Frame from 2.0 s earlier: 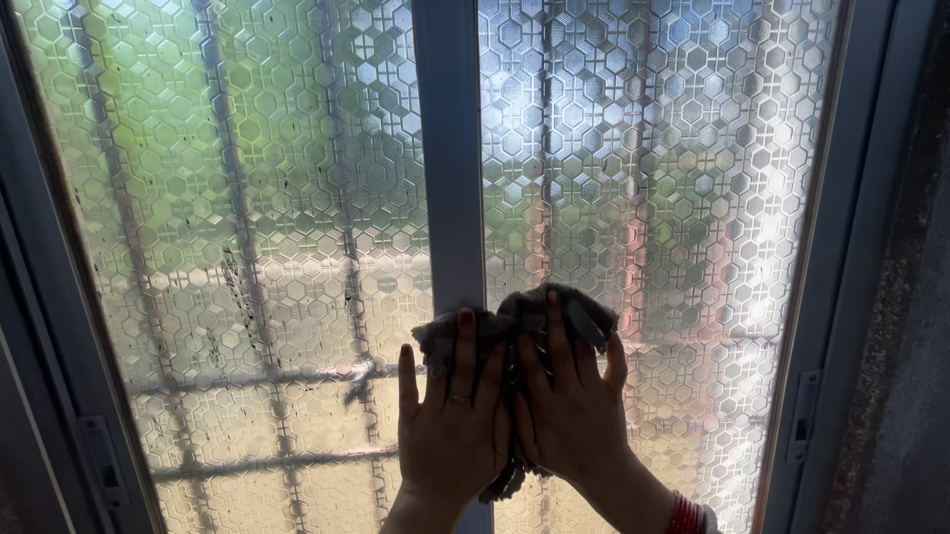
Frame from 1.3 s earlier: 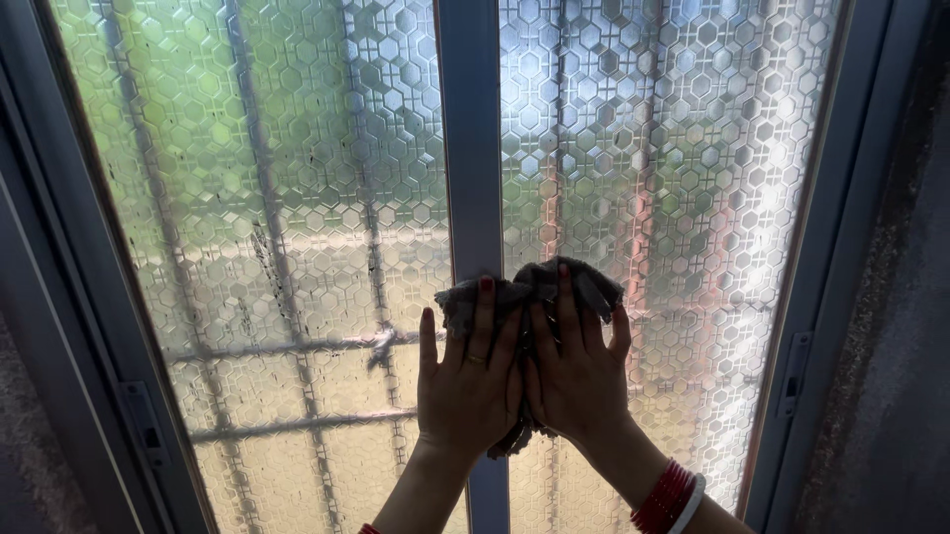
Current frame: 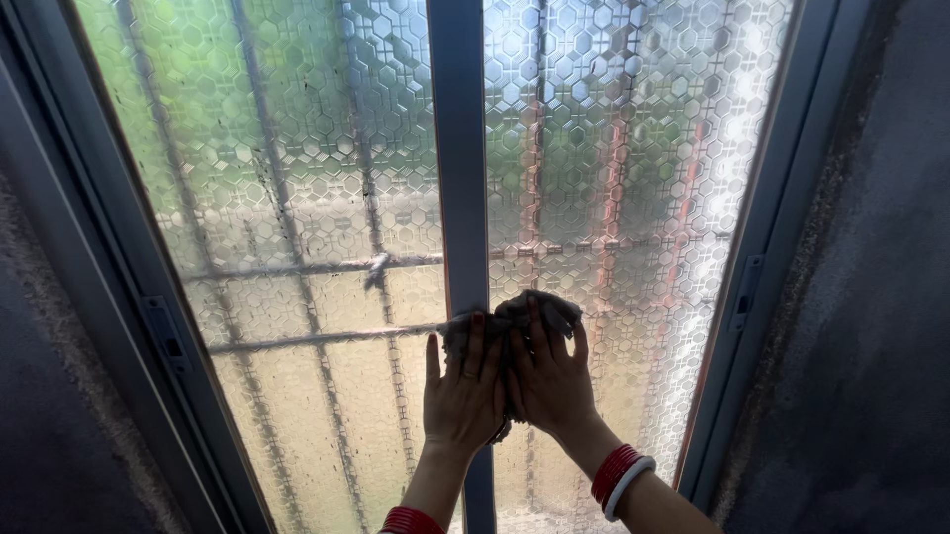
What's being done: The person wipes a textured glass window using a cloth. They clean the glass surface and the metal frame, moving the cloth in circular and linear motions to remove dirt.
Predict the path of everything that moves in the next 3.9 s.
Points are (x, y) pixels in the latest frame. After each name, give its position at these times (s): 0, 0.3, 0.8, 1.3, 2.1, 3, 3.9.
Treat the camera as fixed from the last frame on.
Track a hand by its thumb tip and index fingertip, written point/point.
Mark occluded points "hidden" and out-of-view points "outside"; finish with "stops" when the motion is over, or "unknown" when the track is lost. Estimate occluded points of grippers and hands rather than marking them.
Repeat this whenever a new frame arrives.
grey cleaning cloth: (509, 334) (511, 326) (510, 327) (511, 346) (514, 308) (520, 356) (539, 389)
left hand: (500, 372)/(496, 329) (502, 365)/(500, 322) (502, 368)/(500, 327) (501, 385)/(500, 346) (505, 352)/(501, 311) (509, 395)/(509, 354) (525, 427)/(527, 387)
right hand: (506, 368)/(516, 321) (507, 362)/(518, 315) (507, 366)/(517, 319) (508, 383)/(518, 338) (514, 351)/(525, 303) (517, 389)/(528, 346) (531, 422)/(541, 380)

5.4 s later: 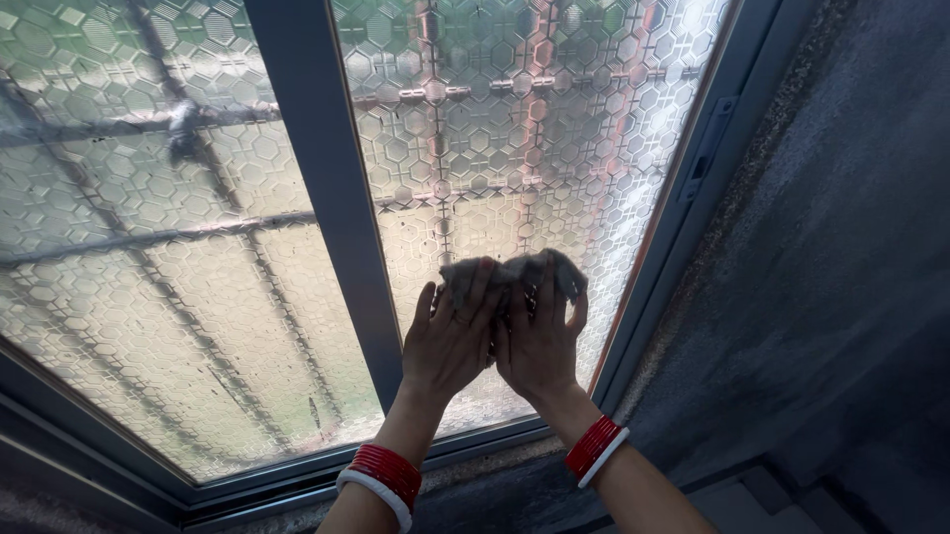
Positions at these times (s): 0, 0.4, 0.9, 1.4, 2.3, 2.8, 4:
grey cleaning cloth: (514, 282) (533, 290) (567, 266) (583, 288) (636, 264) (650, 282) (605, 366)
left hand: (492, 322)/(498, 279) (511, 325)/(514, 289) (544, 301)/(552, 261) (559, 313)/(577, 276) (601, 306)/(620, 265) (601, 324)/(637, 285) (559, 397)/(586, 362)
right hand: (497, 320)/(516, 275) (516, 324)/(536, 284) (551, 303)/(576, 262) (562, 320)/(588, 278) (607, 293)/(646, 261) (610, 311)/(643, 282) (568, 384)/(608, 366)

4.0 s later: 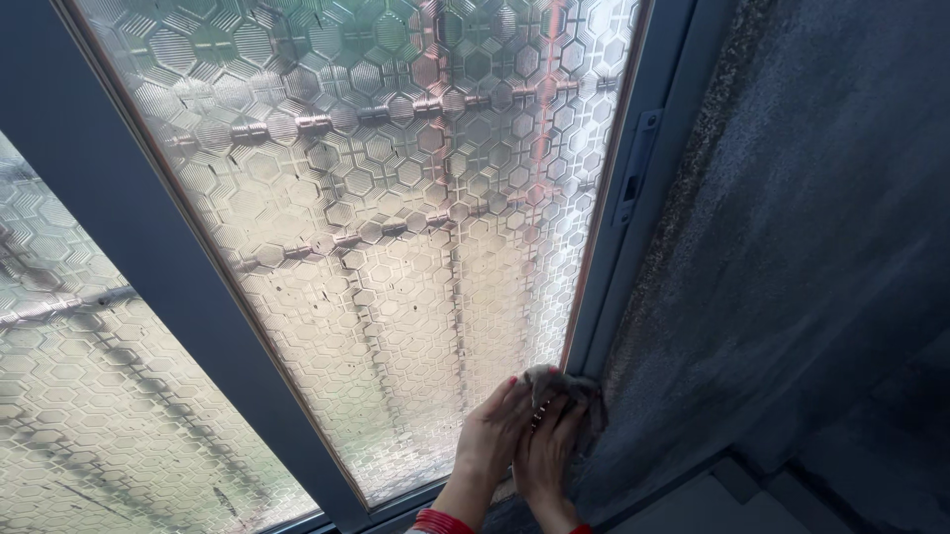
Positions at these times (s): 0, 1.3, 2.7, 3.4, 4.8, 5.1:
grey cleaning cloth: (563, 395) (550, 419) (476, 432) (427, 434) (366, 453) (379, 500)
left hand: (518, 435)/(542, 393) (510, 458)/(533, 418) (454, 464)/(472, 425) (418, 474)/(428, 429) (354, 480)/(336, 450) outside/(362, 505)
right hand: (525, 419)/(567, 393) (520, 442)/(555, 413) (456, 453)/(492, 415) (410, 468)/(445, 430) (346, 484)/(358, 452) outside/(380, 496)

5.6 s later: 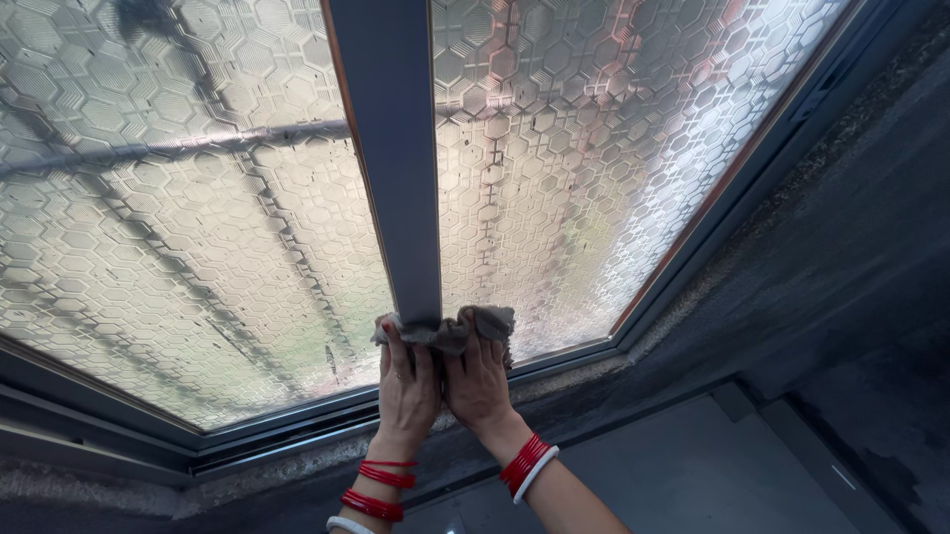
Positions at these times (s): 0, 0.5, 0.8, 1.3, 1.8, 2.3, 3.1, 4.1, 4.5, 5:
grey cleaning cloth: (445, 335) (447, 361) (445, 351) (448, 322) (447, 325) (463, 301) (463, 295) (473, 210) (462, 264) (455, 225)
left hand: (439, 360)/(415, 335) (435, 388)/(425, 357) (435, 376)/(425, 344) (441, 347)/(432, 320) (449, 345)/(438, 319) (458, 324)/(452, 292) (455, 317)/(452, 281) (454, 252)/(451, 208) (452, 293)/(449, 254) (446, 268)/(438, 230)
right hand: (442, 361)/(449, 325) (451, 387)/(450, 352) (448, 377)/(451, 340) (450, 350)/(452, 317) (447, 350)/(456, 315) (450, 323)/(454, 290) (447, 321)/(453, 283) (447, 261)/(467, 209) (445, 294)/(454, 252) (440, 272)/(457, 222)

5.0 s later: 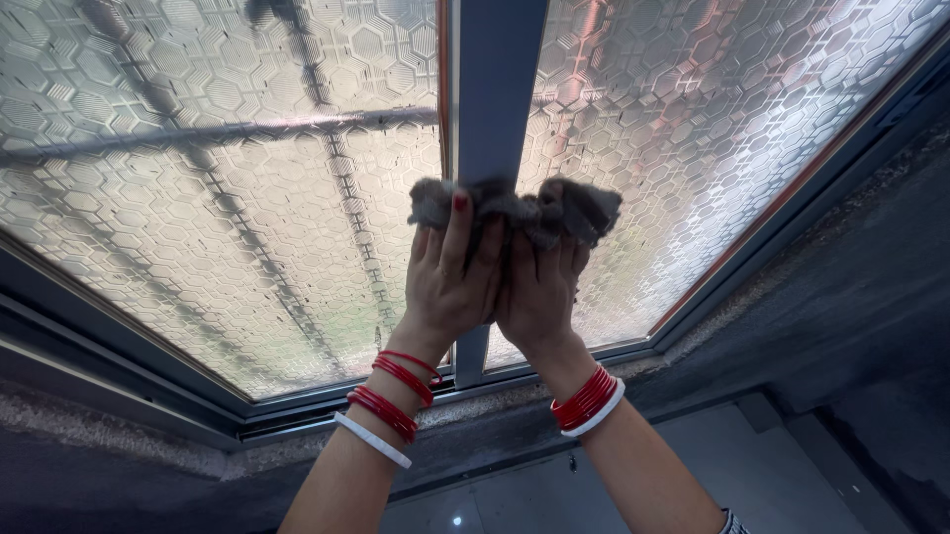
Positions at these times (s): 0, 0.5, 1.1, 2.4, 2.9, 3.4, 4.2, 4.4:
grey cleaning cloth: (514, 214) (512, 297) (512, 293) (573, 261) (600, 263) (636, 256) (697, 238) (727, 219)
left hand: (501, 256)/(499, 217) (495, 323)/(501, 291) (499, 322)/(500, 285) (558, 288)/(552, 251) (585, 289)/(582, 254) (616, 279)/(622, 239) (663, 265)/(683, 224) (694, 247)/(717, 203)
right hand: (495, 259)/(517, 211) (501, 317)/(508, 285) (501, 313)/(507, 277) (572, 289)/(573, 254) (597, 289)/(603, 252) (620, 281)/(630, 246) (671, 264)/(688, 228) (688, 246)/(716, 211)

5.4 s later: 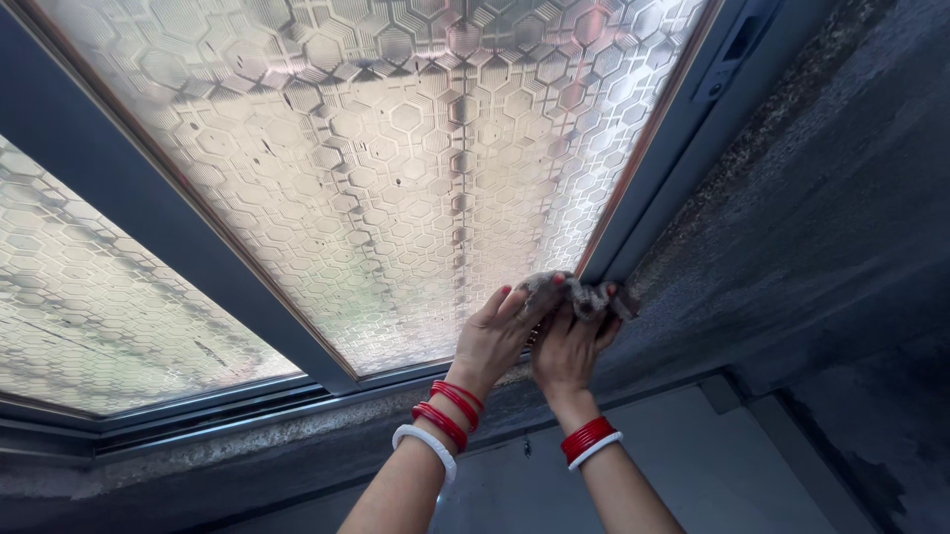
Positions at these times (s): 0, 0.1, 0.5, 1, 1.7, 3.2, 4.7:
grey cleaning cloth: (577, 300) (571, 307) (574, 306) (556, 332) (502, 355) (376, 397) (338, 396)
left hand: (524, 321)/(560, 293) (526, 327)/(560, 298) (532, 333)/(561, 302) (518, 360)/(545, 330) (469, 377)/(489, 346) (377, 444)/(368, 399) (361, 429)/(314, 391)
right hand: (543, 314)/(574, 283) (540, 322)/(566, 292) (527, 315)/(569, 291) (505, 350)/(553, 326) (477, 356)/(503, 340) (326, 406)/(366, 372) (315, 409)/(355, 382)

